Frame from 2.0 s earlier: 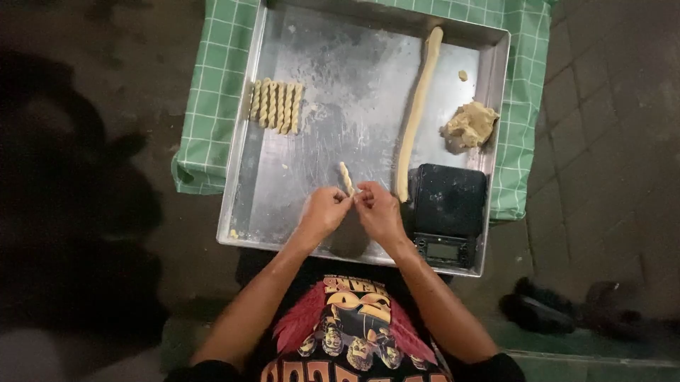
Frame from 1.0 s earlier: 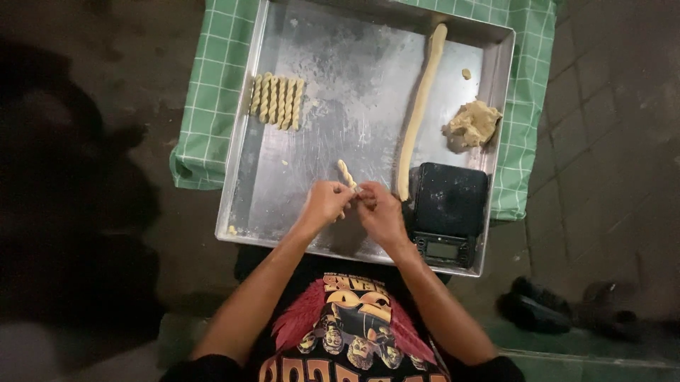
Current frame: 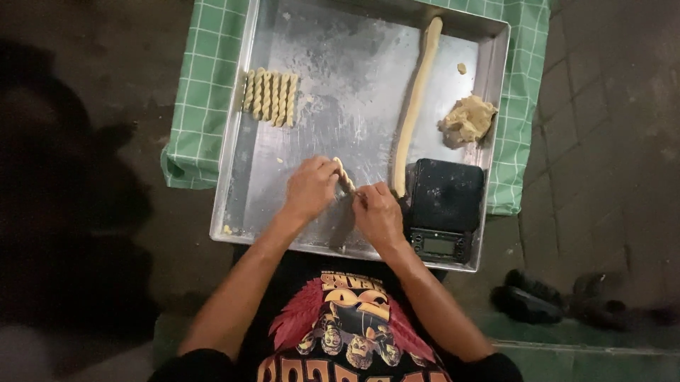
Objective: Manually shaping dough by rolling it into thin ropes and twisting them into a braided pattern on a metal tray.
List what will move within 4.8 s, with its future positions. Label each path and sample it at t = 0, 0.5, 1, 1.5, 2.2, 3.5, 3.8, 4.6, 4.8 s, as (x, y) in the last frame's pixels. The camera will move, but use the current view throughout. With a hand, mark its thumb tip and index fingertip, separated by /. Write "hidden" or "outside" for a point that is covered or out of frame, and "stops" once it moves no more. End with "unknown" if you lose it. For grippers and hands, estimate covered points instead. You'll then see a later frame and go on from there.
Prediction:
twisted dough braid: (345, 177) (348, 178) (351, 175) (350, 176) (351, 179) (349, 172) (351, 177) (334, 153) (316, 133)
left hand: (335, 176)/(337, 171) (326, 168)/(338, 165) (348, 156)/(339, 154) (344, 160)/(343, 158) (355, 157)/(347, 150) (349, 206)/(343, 202) (346, 200)/(345, 193) (335, 169)/(331, 166) (315, 154)/(313, 148)
right hand: (359, 199)/(360, 194) (362, 197)/(363, 193) (360, 200)/(360, 197) (363, 200)/(360, 195) (355, 217)/(349, 204) (342, 154)/(346, 154) (341, 160)/(344, 156) (340, 133)/(338, 126) (325, 113)/(321, 106)

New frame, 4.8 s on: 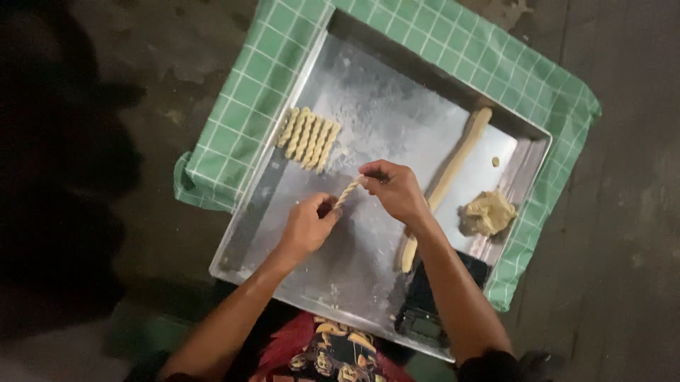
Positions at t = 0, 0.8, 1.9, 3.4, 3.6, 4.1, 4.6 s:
twisted dough braid: (346, 192) (337, 150) stops
small piece of dough: hidden hidden hidden (412, 256) (414, 259) (456, 276) (450, 277)
left hand: (339, 211)/(337, 202) (328, 174)/(323, 176) (326, 180)/(319, 186) (407, 253)/(414, 245) (405, 253)/(413, 245) (408, 261)/(424, 246) (403, 270)/(410, 254)
right hand: (362, 180)/(360, 171) (343, 132)/(341, 126) (389, 188)/(394, 181) (407, 259)/(411, 252) (408, 258)/(411, 253) (447, 285)/(456, 279) (446, 280)/(455, 275)

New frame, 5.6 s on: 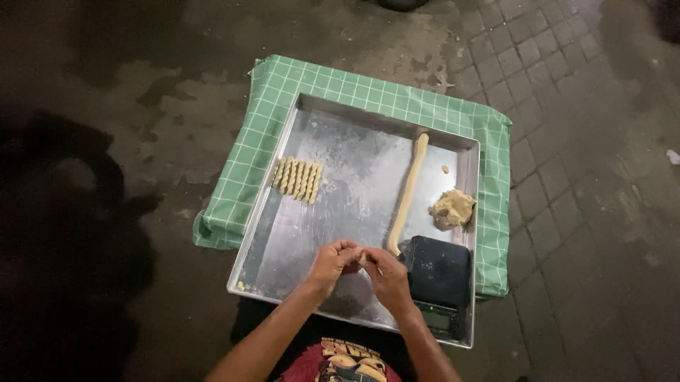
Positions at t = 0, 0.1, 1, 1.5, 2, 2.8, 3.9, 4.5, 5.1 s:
left hand: (362, 251)/(358, 251) (364, 247)/(360, 252) (361, 245)/(361, 252) (354, 244)/(355, 243) (360, 249)/(364, 254) (369, 254)/(372, 249) (366, 258)/(366, 248) (365, 254)/(366, 248) (358, 249)/(361, 255)
right hand: (362, 257)/(359, 251) (364, 258)/(364, 251) (363, 255)/(360, 250) (376, 248)/(390, 235) (361, 256)/(365, 250) (362, 262)/(370, 250) (365, 253)/(368, 254) (360, 261)/(365, 252) (360, 259)/(361, 257)

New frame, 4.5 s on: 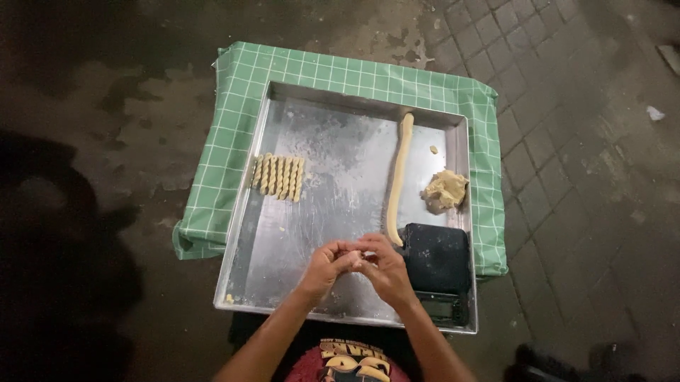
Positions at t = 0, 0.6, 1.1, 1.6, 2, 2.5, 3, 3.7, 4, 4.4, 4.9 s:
left hand: (358, 250)/(359, 242) (351, 245)/(355, 251) (353, 248)/(356, 247) (355, 244)/(364, 252) (350, 248)/(359, 255) (357, 248)/(355, 266) (353, 249)/(363, 252) (353, 248)/(360, 254) (358, 249)/(363, 260) (363, 265)/(373, 246) (360, 251)/(368, 259)

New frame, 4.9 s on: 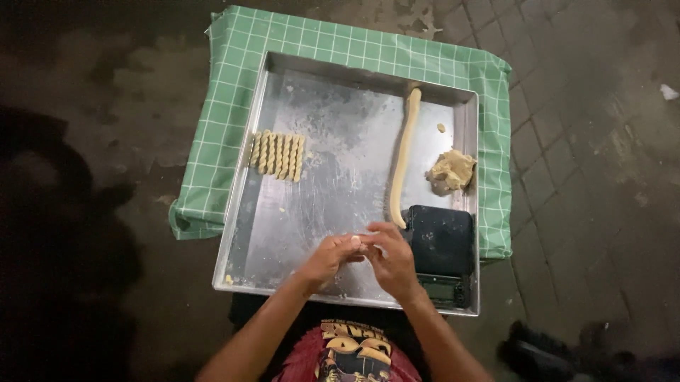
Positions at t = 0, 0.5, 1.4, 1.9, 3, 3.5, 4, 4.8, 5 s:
small piece of dough: (358, 244) (359, 245) (366, 254) (368, 265) (365, 260) (367, 261) (370, 258) (362, 252) (358, 250)
left hand: (362, 237)/(371, 245) (365, 245)/(375, 244) (374, 262)/(387, 247) (377, 260)/(379, 279) (372, 259)/(385, 240) (364, 252)/(374, 260) (375, 272)/(381, 242) (365, 257)/(377, 245) (357, 248)/(373, 254)
right hand: (362, 246)/(361, 237) (364, 249)/(363, 241) (372, 253)/(367, 245) (369, 268)/(373, 251) (370, 265)/(365, 251) (365, 266)/(367, 258) (377, 257)/(374, 249) (369, 249)/(365, 248) (364, 257)/(362, 244)

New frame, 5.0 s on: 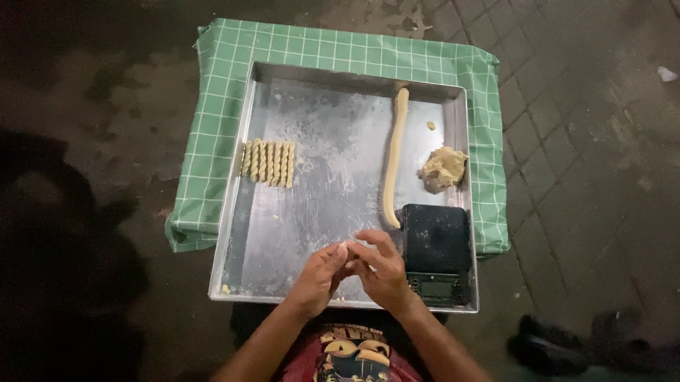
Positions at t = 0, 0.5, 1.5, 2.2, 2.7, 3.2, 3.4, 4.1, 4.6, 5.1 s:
small piece of dough: (347, 250) (351, 263) (352, 258) (352, 264) (357, 269) (352, 252) (355, 253) (356, 257) (357, 262) (362, 263)
left hand: (347, 249)/(363, 254) (359, 263)/(374, 260) (356, 263)/(376, 255) (354, 253)/(363, 269) (364, 266)/(367, 286) (350, 249)/(360, 247) (353, 247)/(364, 243) (355, 254)/(359, 243) (359, 254)/(367, 252) (362, 266)/(377, 263)
right hand: (354, 257)/(350, 245) (352, 263)/(346, 255) (357, 258)/(352, 250) (353, 265)/(344, 247) (354, 279)/(348, 260) (345, 259)/(352, 239) (355, 253)/(355, 243) (353, 262)/(356, 254) (357, 263)/(360, 259) (360, 264)/(356, 254)

